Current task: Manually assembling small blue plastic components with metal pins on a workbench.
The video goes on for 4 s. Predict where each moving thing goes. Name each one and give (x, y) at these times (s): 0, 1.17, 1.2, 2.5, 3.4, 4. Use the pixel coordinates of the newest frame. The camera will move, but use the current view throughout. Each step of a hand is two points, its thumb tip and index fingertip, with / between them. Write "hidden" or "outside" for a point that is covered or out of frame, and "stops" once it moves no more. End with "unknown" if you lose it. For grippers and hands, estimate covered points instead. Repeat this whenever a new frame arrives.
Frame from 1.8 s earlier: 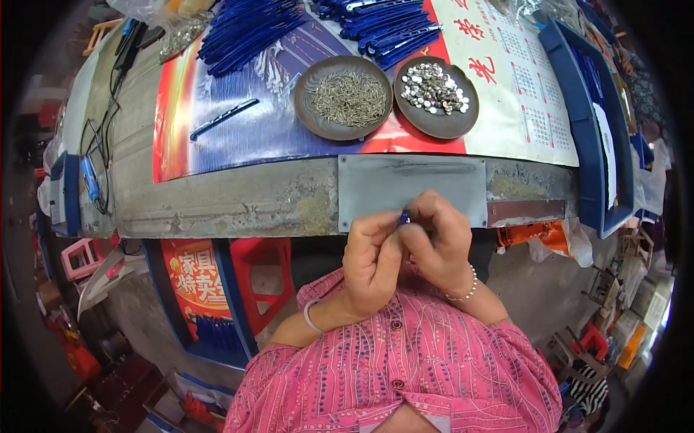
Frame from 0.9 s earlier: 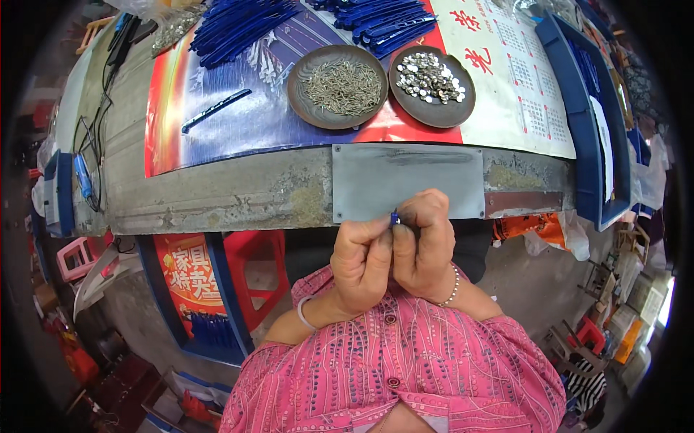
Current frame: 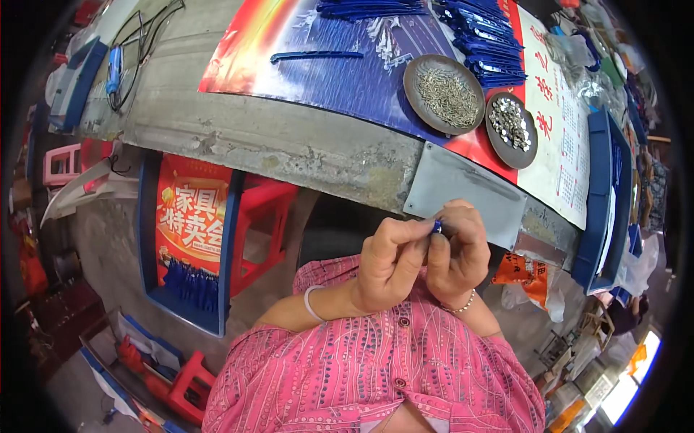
blue plastic strip assembly: (437, 226) (173, 275) (173, 273) hidden hidden hidden
blue plastic strip assembly: (317, 54) (317, 54) (317, 54) (312, 56) (335, 48) (426, 187)
left hand: (421, 244)/(425, 225) (184, 277)/(181, 273) (184, 277)/(181, 273) (339, 57)/(337, 49) (333, 55)/(335, 45) (415, 194)/(424, 179)
right hand: (433, 227)/(442, 225) (359, 263)/(366, 241) (362, 264)/(369, 242) (426, 48)/(415, 36) (396, 33)/(396, 29) (470, 211)/(469, 202)

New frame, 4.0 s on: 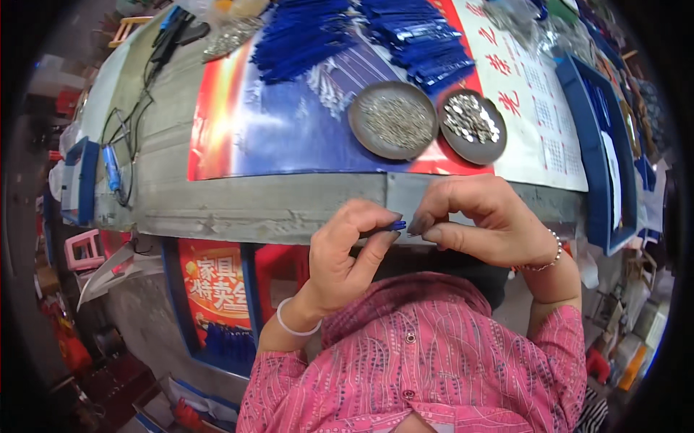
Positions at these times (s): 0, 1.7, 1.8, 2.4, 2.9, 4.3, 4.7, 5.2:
blue plastic strip assembly: (393, 226) (400, 258) (400, 254) (393, 236) (374, 251) hidden (422, 237) (380, 215)
left hand: (387, 233)/(389, 219) (396, 265)/(401, 253) (395, 264)/(401, 251) (385, 244)/(390, 233) (401, 256)/(404, 244) (419, 264)/(424, 248) (415, 241)/(423, 227) (383, 225)/(382, 212)
right hand: (431, 240)/(429, 232) (411, 128)/(412, 124) (411, 127)/(411, 123) (404, 116)/(412, 110) (435, 135)/(445, 133) (439, 281)/(429, 265) (488, 174)/(487, 152) (480, 172)/(479, 149)

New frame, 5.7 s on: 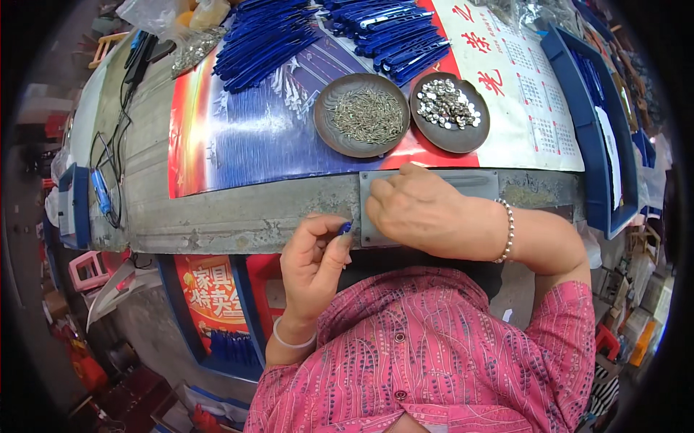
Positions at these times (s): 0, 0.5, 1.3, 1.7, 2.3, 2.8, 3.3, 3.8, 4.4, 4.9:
blue plastic strip assembly: (344, 228) (379, 242) (398, 260) (387, 243) (386, 241) (398, 223) (417, 219) (426, 235) (412, 228) (405, 222)
left hand: (345, 239)/(341, 224) (371, 248)/(372, 234) (393, 261)/(396, 247) (380, 253)/(383, 241) (379, 248)/(382, 235) (394, 238)/(395, 220) (410, 241)/(412, 214) (419, 256)/(425, 236) (409, 246)/(408, 229) (404, 245)/(402, 225)
right hand: (400, 220)/(394, 212) (416, 248)/(416, 241) (414, 265)/(408, 232) (461, 147)/(460, 127) (456, 158)/(455, 138) (453, 204)/(455, 195) (424, 238)/(430, 232) (430, 249)/(439, 237) (420, 236)/(424, 226) (407, 232)/(420, 226)

